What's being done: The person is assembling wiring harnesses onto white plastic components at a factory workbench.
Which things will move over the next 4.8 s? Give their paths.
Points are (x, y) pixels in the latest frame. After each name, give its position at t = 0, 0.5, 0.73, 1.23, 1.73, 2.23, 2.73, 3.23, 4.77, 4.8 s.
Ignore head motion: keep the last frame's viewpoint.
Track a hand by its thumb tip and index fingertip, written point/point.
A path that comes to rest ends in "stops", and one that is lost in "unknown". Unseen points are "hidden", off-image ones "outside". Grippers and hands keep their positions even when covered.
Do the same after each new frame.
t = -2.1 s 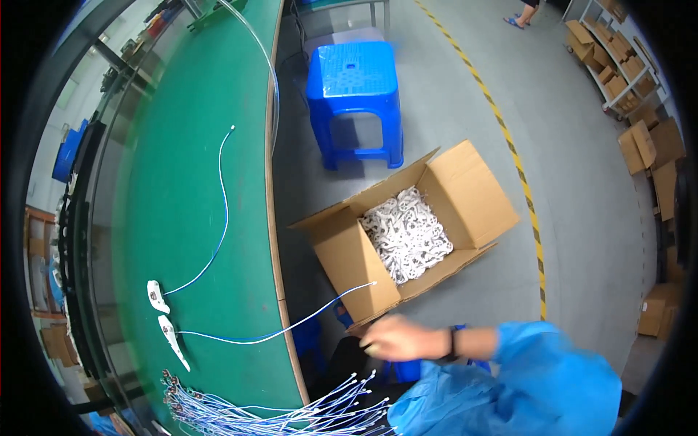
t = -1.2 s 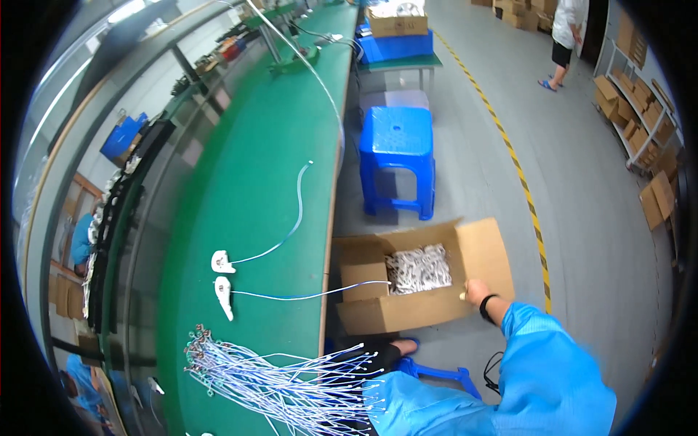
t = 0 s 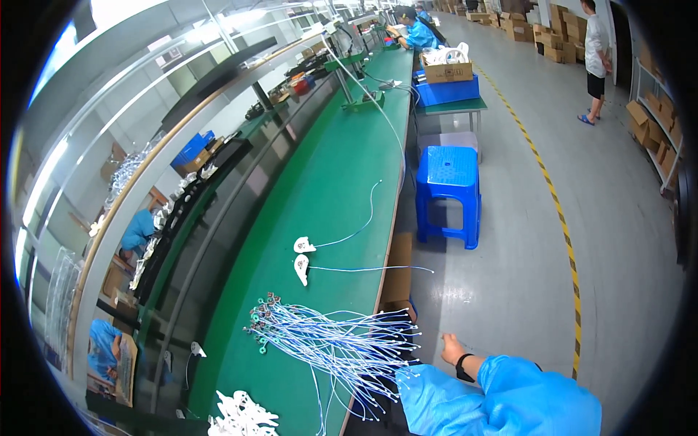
right hand: (444, 348)/(442, 336) (463, 340)/(461, 338) outside outside unknown

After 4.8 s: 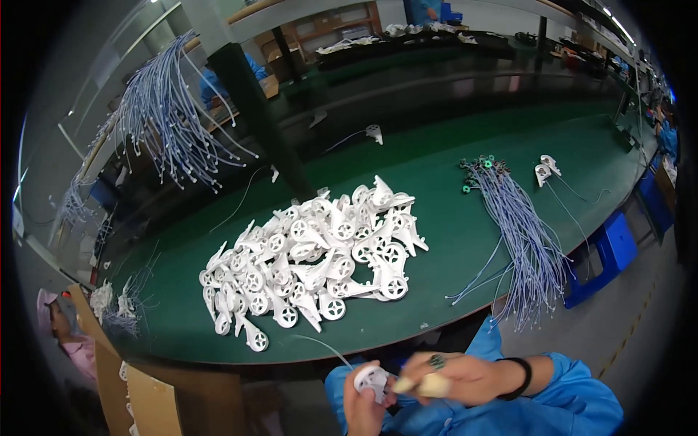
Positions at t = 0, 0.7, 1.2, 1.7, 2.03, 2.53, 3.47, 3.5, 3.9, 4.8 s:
white plastic housing: (372, 380) (386, 385) (408, 351) (406, 343) (401, 341) stops
blue-white wire with round green circuit board: (401, 379) (412, 359) (414, 349) (411, 342) (405, 343) (374, 378) (382, 381) (382, 381) hidden hidden
left hand: (375, 381)/(374, 366) (393, 387)/(400, 378) (391, 357)/(404, 333) (398, 352)/(402, 322) (394, 351)/(403, 326) (401, 349)/(396, 324) (400, 344)/(407, 322) (396, 342)/(407, 321) stops
right hand: (448, 379)/(422, 379) (425, 354)/(403, 333) (418, 360)/(417, 340) (421, 352)/(416, 337) (416, 353)/(410, 342) (411, 351)/(407, 340) (420, 352)/(415, 337) (421, 351)/(414, 336) (419, 352)/(413, 333) (418, 350)/(410, 338)

